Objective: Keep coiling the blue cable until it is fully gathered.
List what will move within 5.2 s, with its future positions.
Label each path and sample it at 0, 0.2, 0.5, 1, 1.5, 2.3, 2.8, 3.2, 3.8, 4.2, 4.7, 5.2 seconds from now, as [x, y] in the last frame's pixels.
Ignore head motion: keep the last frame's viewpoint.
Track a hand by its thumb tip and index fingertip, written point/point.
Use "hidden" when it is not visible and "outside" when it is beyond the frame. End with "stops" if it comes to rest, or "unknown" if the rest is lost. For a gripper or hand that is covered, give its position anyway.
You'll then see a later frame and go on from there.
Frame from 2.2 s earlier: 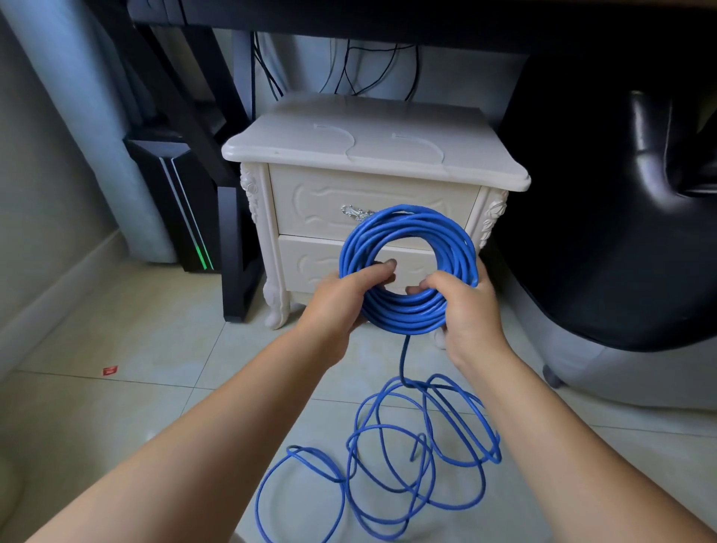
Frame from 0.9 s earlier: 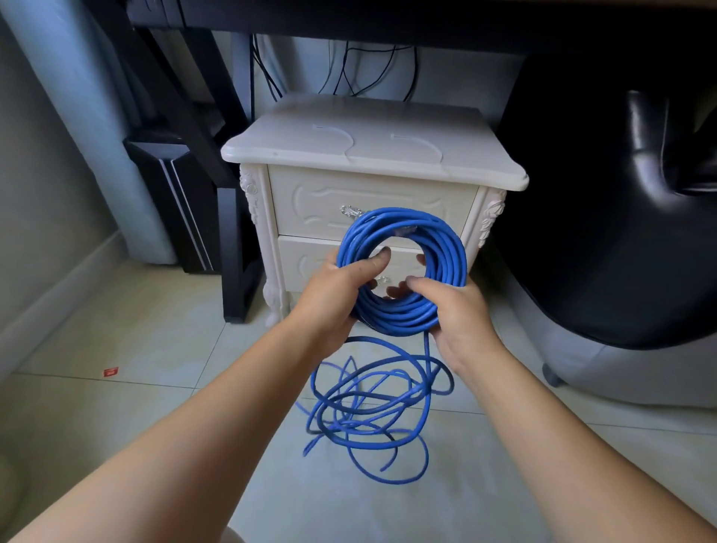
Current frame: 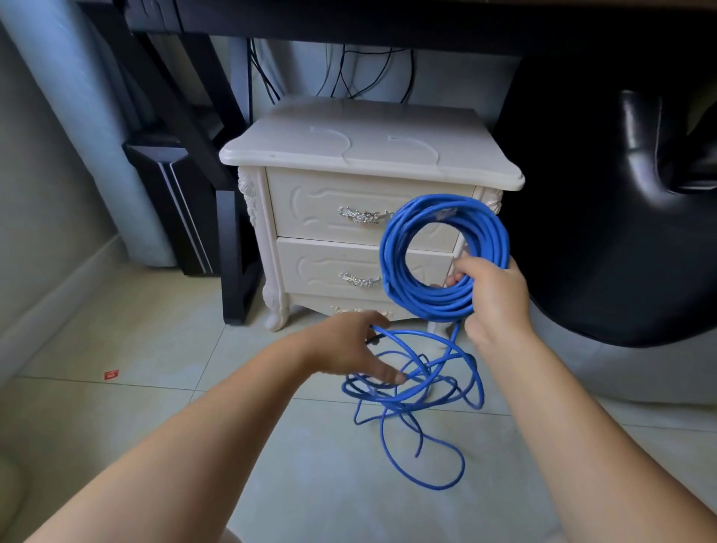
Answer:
blue ethernet cable: [437, 302] [451, 297] [463, 291] [462, 298] [412, 336] [407, 388] [395, 395] [409, 373] [366, 306] [384, 314] [398, 312] [438, 291]
left hand: [405, 375]/[395, 327] [411, 386]/[413, 344] [435, 386]/[436, 353] [355, 288]/[365, 278] [353, 258]/[346, 265] [365, 280]/[360, 288] [383, 327]/[386, 315] [408, 322]/[407, 301] [341, 274]/[345, 255] [365, 279]/[375, 249] [382, 267]/[375, 258] [385, 278]/[375, 260]
right hand: [457, 269]/[464, 256] [465, 265]/[474, 257] [476, 257]/[488, 245] [495, 271]/[503, 257] [461, 293]/[457, 280] [428, 335]/[408, 320] [404, 345]/[394, 329] [414, 325]/[403, 307] [470, 293]/[459, 287] [389, 291]/[409, 235] [406, 276]/[411, 269] [463, 271]/[478, 266]

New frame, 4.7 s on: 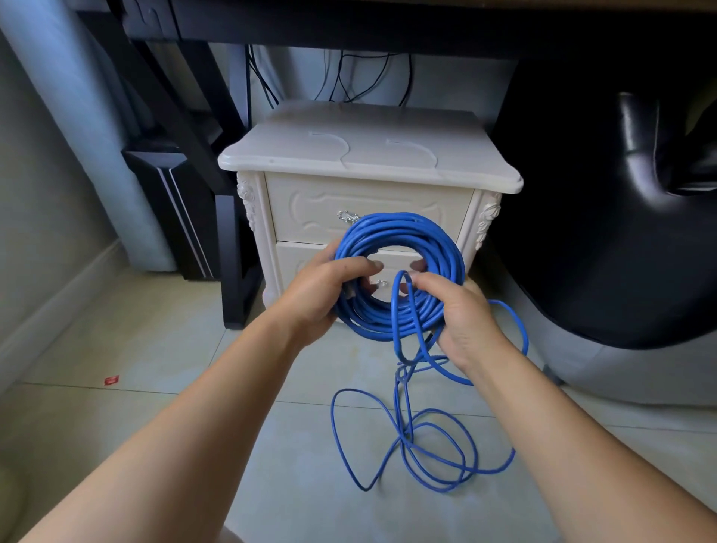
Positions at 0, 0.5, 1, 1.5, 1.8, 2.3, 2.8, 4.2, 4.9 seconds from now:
blue ethernet cable: [398, 317] [437, 296] [464, 290] [496, 281] [426, 315] [403, 318] [413, 308] [401, 314] [396, 325]
left hand: [381, 272]/[374, 264] [384, 283]/[374, 265] [369, 302]/[375, 300] [331, 310]/[379, 302] [396, 295]/[398, 216] [384, 257]/[380, 250] [402, 259]/[392, 252] [388, 266]/[376, 254] [385, 301]/[401, 264]
right hand: [405, 281]/[410, 274] [462, 275]/[477, 270] [482, 271]/[494, 268] [500, 264]/[519, 271] [439, 287]/[443, 270] [399, 287]/[410, 259] [417, 277]/[428, 266] [402, 278]/[404, 270] [406, 300]/[396, 270]

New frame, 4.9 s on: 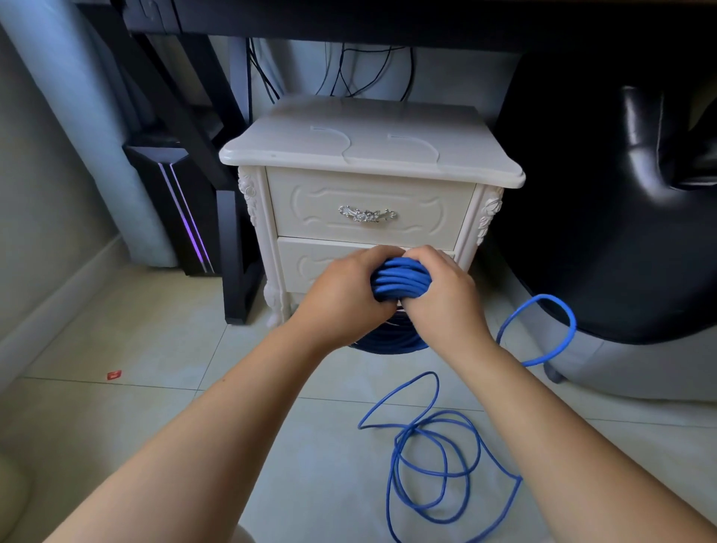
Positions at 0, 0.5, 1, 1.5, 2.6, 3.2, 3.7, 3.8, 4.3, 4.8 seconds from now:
blue ethernet cable: [398, 319] [394, 308] [400, 311] [391, 324] [392, 308] [390, 325] [386, 329] [386, 325] [381, 316] [406, 307]
left hand: [387, 295]/[403, 258] [376, 258]/[373, 240] [386, 269]/[381, 266] [387, 290]/[393, 225] [379, 260]/[376, 264] [386, 290]/[386, 218] [371, 290]/[372, 275] [373, 287]/[369, 268] [363, 270]/[353, 263] [401, 292]/[370, 217]
right hand: [408, 294]/[398, 264] [396, 279]/[409, 259] [415, 277]/[423, 258] [403, 300]/[385, 259] [395, 280]/[409, 266] [406, 295]/[391, 251] [393, 290]/[388, 251] [392, 280]/[394, 247] [386, 283]/[401, 266] [429, 278]/[424, 235]

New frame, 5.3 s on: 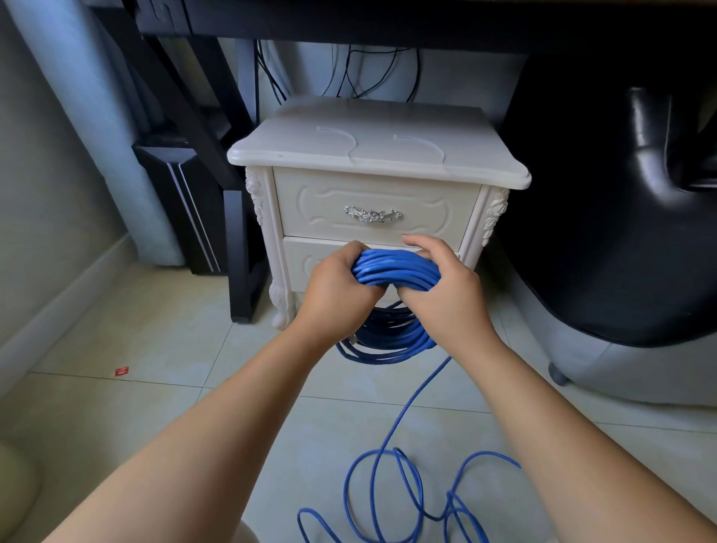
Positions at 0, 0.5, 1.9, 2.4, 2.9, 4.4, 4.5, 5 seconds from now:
blue ethernet cable: [390, 325] [386, 316] [394, 322] [386, 312] [400, 317] [404, 317] [410, 313] [400, 319]
left hand: [379, 279]/[379, 270] [364, 261]/[356, 252] [385, 287]/[382, 266] [373, 262]/[358, 254] [391, 273]/[381, 271] [393, 286]/[386, 273] [404, 280]/[392, 258] [394, 299]/[394, 247]
right hand: [401, 286]/[400, 240] [393, 280]/[409, 258] [402, 290]/[404, 244] [417, 248]/[411, 240] [415, 286]/[422, 264] [418, 286]/[425, 266] [428, 282]/[437, 263] [417, 289]/[399, 250]

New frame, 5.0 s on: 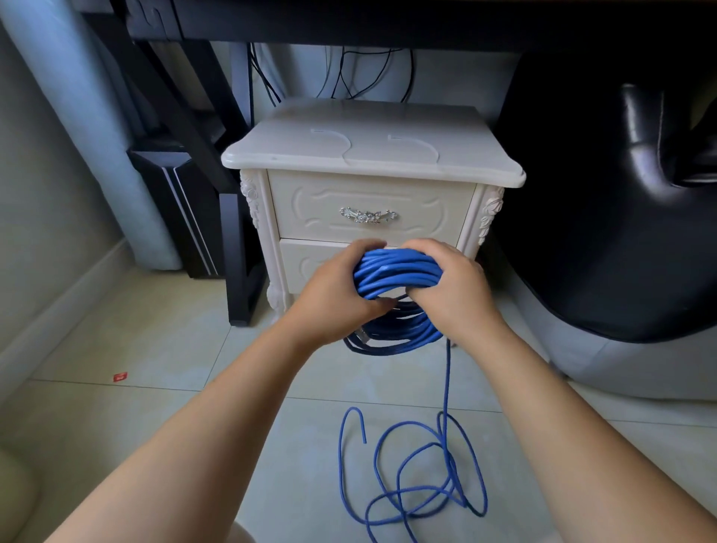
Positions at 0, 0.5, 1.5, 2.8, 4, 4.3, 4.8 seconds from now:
blue ethernet cable: [395, 320] [389, 318] [393, 327] [381, 314] [388, 333] [386, 315] [415, 308]
left hand: [390, 300]/[389, 248] [368, 267]/[363, 256] [388, 300]/[391, 239] [368, 269]/[356, 267] [374, 307]/[371, 290] [358, 282]/[354, 267] [411, 261]/[373, 224]
right hand: [412, 289]/[394, 251] [393, 279]/[407, 251] [405, 304]/[395, 269] [382, 295]/[390, 277] [394, 302]/[396, 264] [393, 295]/[399, 274] [431, 288]/[437, 279]

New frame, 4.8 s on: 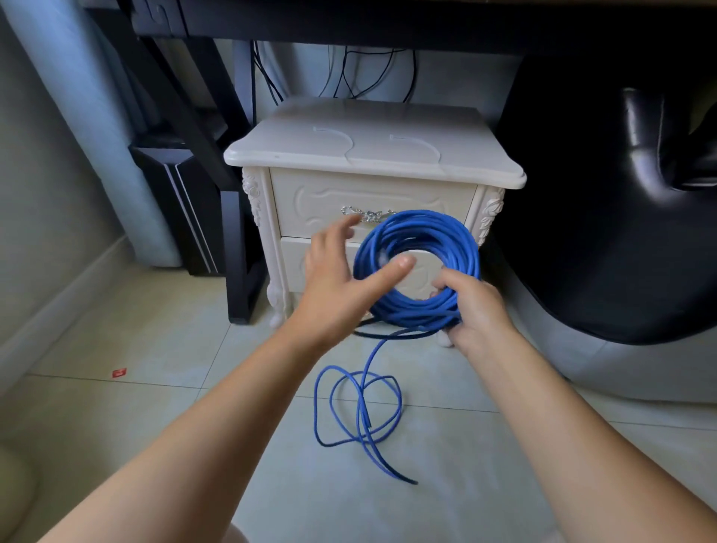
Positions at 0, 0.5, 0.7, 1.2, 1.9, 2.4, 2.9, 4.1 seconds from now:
blue ethernet cable: [416, 307] [472, 289] [482, 280] [408, 340] [394, 321] [393, 318] [395, 335] [395, 323]
left hand: [413, 259]/[375, 222] [377, 277]/[369, 302] [349, 268]/[368, 277] [391, 277]/[381, 220] [379, 260]/[370, 252] [373, 271]/[368, 269] [389, 304]/[394, 253] [382, 278]/[370, 270]
right hand: [431, 287]/[438, 278] [473, 279]/[485, 281] [480, 273]/[491, 272] [428, 301]/[425, 277] [404, 278]/[412, 264] [411, 289]/[418, 279] [404, 307]/[402, 271] [412, 296]/[419, 273]

